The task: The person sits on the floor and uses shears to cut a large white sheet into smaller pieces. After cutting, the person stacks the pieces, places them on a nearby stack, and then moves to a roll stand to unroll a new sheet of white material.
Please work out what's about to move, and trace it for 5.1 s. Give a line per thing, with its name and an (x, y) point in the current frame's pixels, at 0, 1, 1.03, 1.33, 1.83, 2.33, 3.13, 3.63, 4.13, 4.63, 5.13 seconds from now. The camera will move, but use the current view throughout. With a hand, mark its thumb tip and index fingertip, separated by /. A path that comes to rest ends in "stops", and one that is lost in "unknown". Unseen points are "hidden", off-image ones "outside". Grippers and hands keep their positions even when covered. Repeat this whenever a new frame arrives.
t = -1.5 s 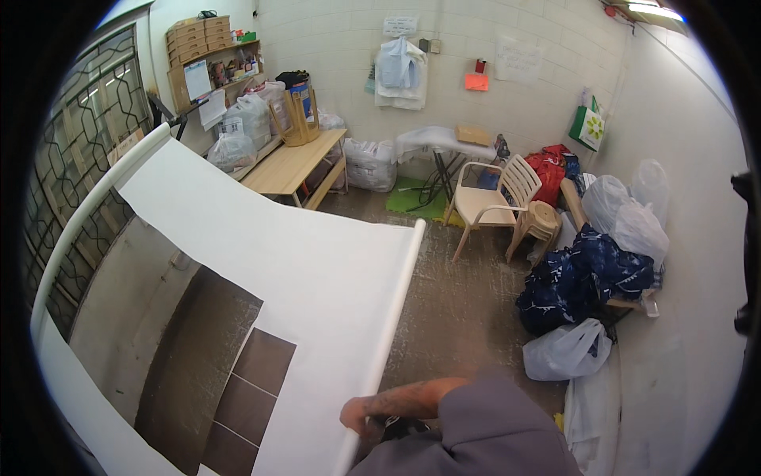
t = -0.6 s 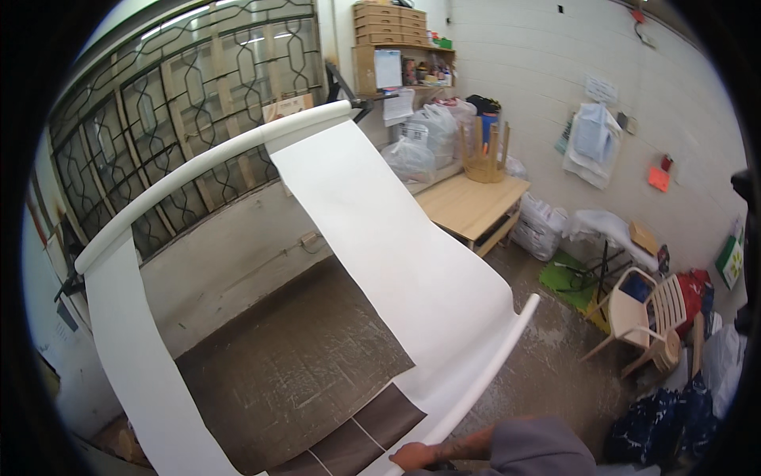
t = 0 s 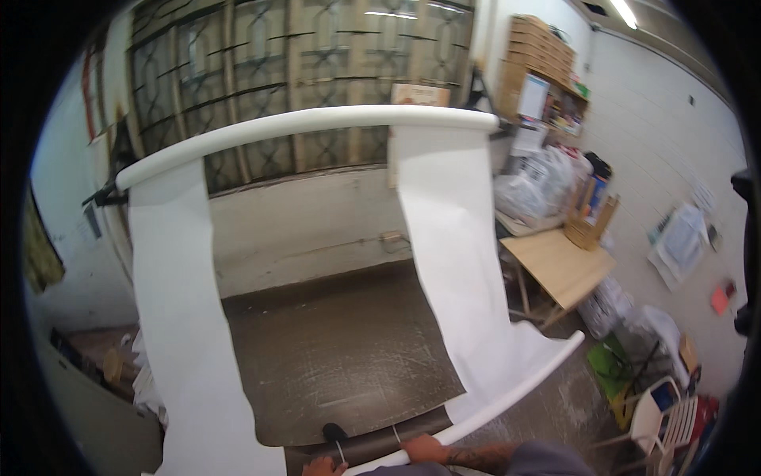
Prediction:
long rolled white sheet with cut-out: (390, 461) (359, 399) (362, 397) (353, 397) (354, 391) (354, 391) (391, 428) outside outside (403, 462) (375, 440)
left hand: (344, 465)/(329, 470) (334, 390)/(330, 401) (334, 390)/(331, 401) (334, 388)/(332, 398) (328, 399)/(321, 403) (293, 407)/(290, 397) (296, 450)/(292, 438) outside outside outside (308, 433)/(303, 432)
right hand: (411, 459)/(403, 451) (412, 392)/(410, 386) (411, 389)/(409, 384) (402, 380)/(398, 379) (398, 385)/(391, 386) (401, 389)/(396, 389) (443, 419)/(439, 410) outside outside (419, 467)/(412, 458) (393, 449)/(391, 443)

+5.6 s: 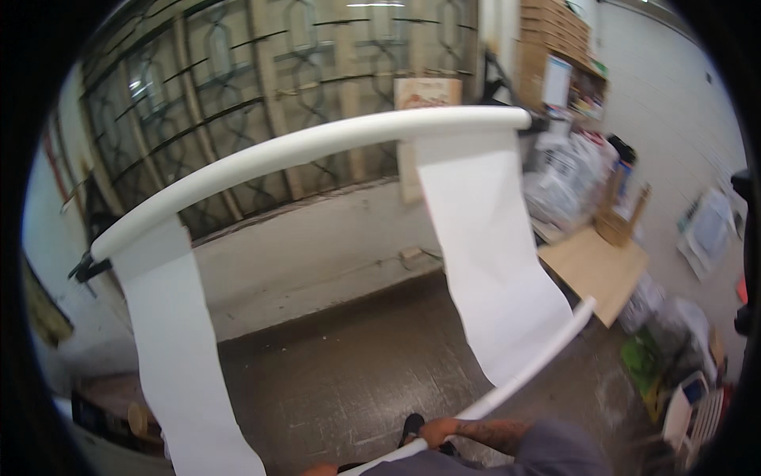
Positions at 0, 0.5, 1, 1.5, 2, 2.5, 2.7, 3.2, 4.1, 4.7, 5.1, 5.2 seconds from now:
long rolled white sheet with cut-out: (392, 457) (378, 433) (355, 421) (361, 413) (359, 411) (350, 415) (361, 426) (368, 426) (352, 404) (382, 451) (366, 436) (360, 437)
left hand: (338, 469)/(332, 471) (341, 436)/(338, 447) (325, 421)/(326, 431) (319, 410)/(318, 423) (320, 408)/(320, 417) (296, 442)/(292, 434) (303, 451)/(304, 445) (300, 436)/(293, 448) (291, 409)/(283, 421) (326, 455)/(321, 466) (316, 435)/(311, 447) (317, 437)/(313, 454)
right hand: (436, 449)/(423, 445) (438, 416)/(431, 408) (400, 395)/(412, 397) (402, 376)/(423, 384) (403, 376)/(426, 383) (393, 385)/(416, 393) (405, 393)/(427, 397) (398, 404)/(414, 416) (386, 378)/(406, 383) (432, 432)/(440, 439) (409, 410)/(430, 418) (405, 407)/(427, 414)

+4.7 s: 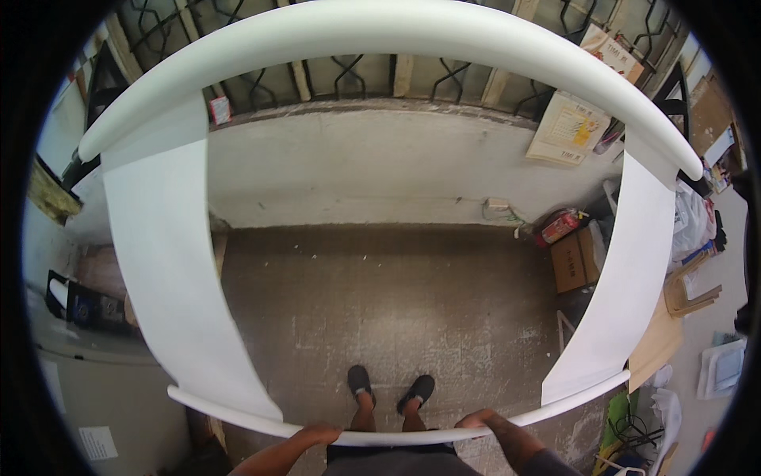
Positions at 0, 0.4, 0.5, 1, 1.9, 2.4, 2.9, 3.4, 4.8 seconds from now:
long rolled white sheet with cut-out: (398, 438) (394, 429) (387, 429) (397, 418) (398, 409) (431, 431) (425, 414) (414, 406) (423, 424)
left hand: (340, 430)/(329, 433) (341, 418)/(328, 422) (341, 420)/(328, 430) (346, 410)/(331, 415) (322, 420)/(321, 406) (329, 419)/(319, 422) (331, 395)/(319, 400) (334, 400)/(319, 396) (307, 422)/(305, 422)
right hand: (454, 434)/(456, 439) (449, 416)/(461, 425) (448, 414)/(461, 420) (448, 399)/(459, 405) (468, 396)/(473, 397) (458, 421)/(461, 424) (454, 401)/(465, 409) (455, 390)/(464, 399) (525, 417)/(536, 391)

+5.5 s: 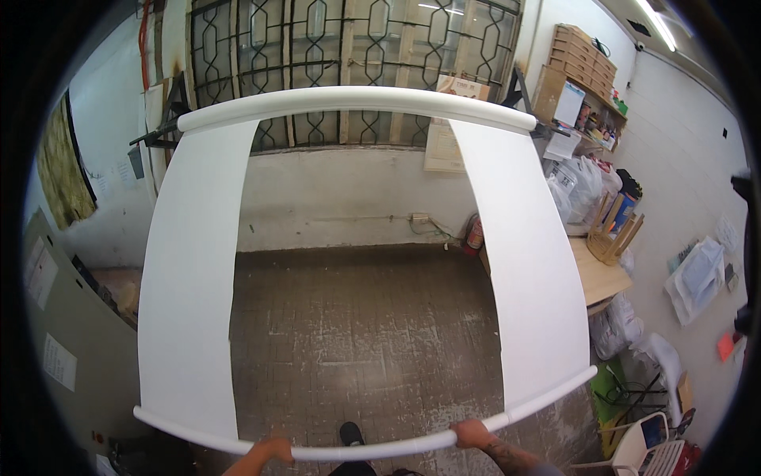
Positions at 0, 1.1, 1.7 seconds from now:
long rolled white sheet with cut-out: (371, 451) (383, 440) (372, 391)
left hand: (294, 464)/(292, 455) (302, 439)/(293, 444) (302, 390)/(295, 396)
right hand: (461, 441)/(458, 434) (404, 422)/(419, 434) (399, 367)/(411, 379)

